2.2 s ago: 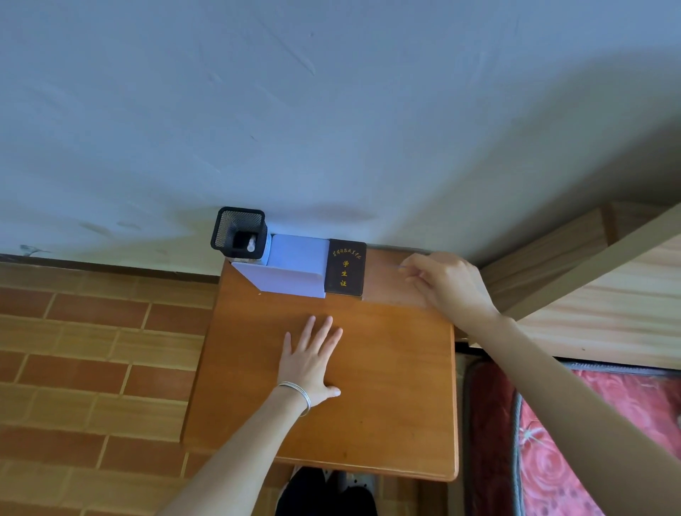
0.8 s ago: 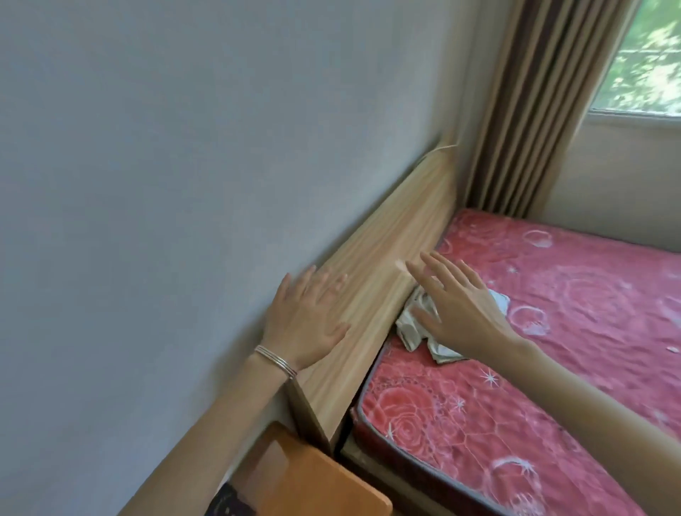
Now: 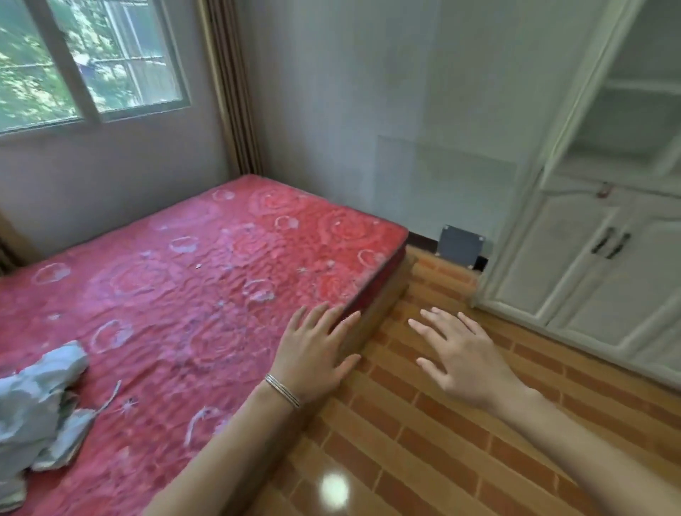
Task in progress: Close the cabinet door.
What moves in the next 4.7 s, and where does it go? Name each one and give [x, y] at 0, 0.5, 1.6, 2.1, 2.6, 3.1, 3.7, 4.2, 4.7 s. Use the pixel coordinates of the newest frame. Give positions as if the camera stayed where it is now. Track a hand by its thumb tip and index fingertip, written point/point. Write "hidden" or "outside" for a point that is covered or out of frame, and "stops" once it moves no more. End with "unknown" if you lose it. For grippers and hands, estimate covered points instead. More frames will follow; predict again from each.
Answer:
white glass cabinet door with butterfly and face stickers: [588, 90] [588, 90] [588, 90] [588, 90] [588, 90] [619, 28] [660, 32] [680, 45] outside
left hand: [357, 356]/[353, 318] [587, 335]/[587, 291] [571, 176]/[581, 156] [572, 129]/[582, 109] [578, 100]/[602, 80] [610, 101]/[635, 77] [673, 101]/outside outside outside
right hand: [418, 363]/[413, 326] [679, 338]/[656, 298] [638, 188]/[636, 176] [628, 147]/[625, 138] [618, 131]/[623, 123] [639, 125]/[652, 123] outside outside outside

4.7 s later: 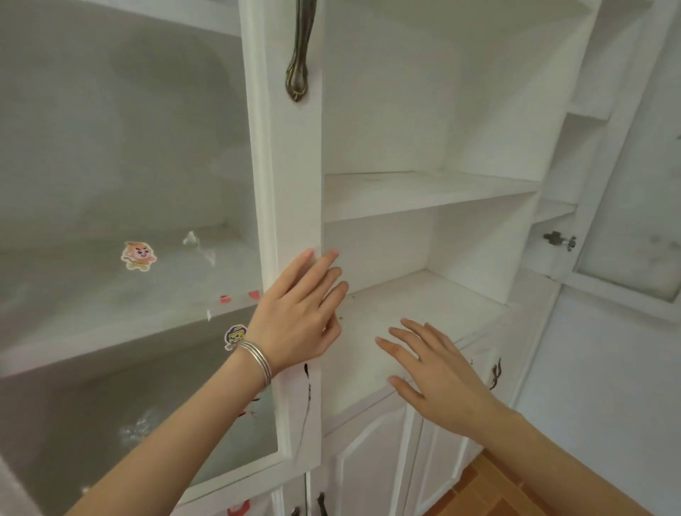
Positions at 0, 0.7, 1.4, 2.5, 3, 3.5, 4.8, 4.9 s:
white glass cabinet door with butterfly and face stickers: [160, 234] [146, 255] [235, 336] hidden hidden hidden hidden hidden
left hand: [328, 303]/[334, 281] [306, 279]/[299, 272] [409, 359]/[407, 343] outside outside outside [638, 262]/[619, 252] [624, 259]/[606, 248]
right hand: [390, 372]/[383, 340] [339, 336]/[333, 316] [461, 382]/[453, 356] outside outside outside outside [678, 248]/[673, 250]

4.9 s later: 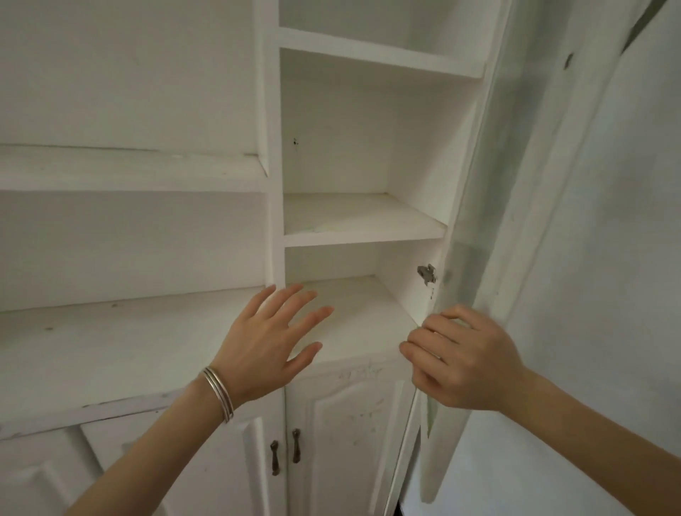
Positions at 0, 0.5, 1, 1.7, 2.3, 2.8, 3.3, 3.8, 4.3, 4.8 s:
white glass cabinet door with a cluster of cartoon stickers: [505, 202] [410, 175] [409, 162] [398, 166] [401, 170] [400, 175] [393, 179] stops
left hand: [317, 341]/[323, 311] [217, 265]/[230, 234] [218, 234]/[228, 185] [224, 220]/[226, 176] [228, 212]/[226, 174] [226, 209]/[225, 172] [231, 211]/[229, 173] stops
right hand: [416, 345]/[416, 348] [304, 294]/[303, 287] [281, 318]/[279, 304] [266, 272]/[260, 261] [269, 244]/[262, 234] [270, 241]/[266, 234] [267, 241]/[265, 233] [265, 236]/[263, 230] [265, 237]/[269, 234] [264, 233]/[275, 236]

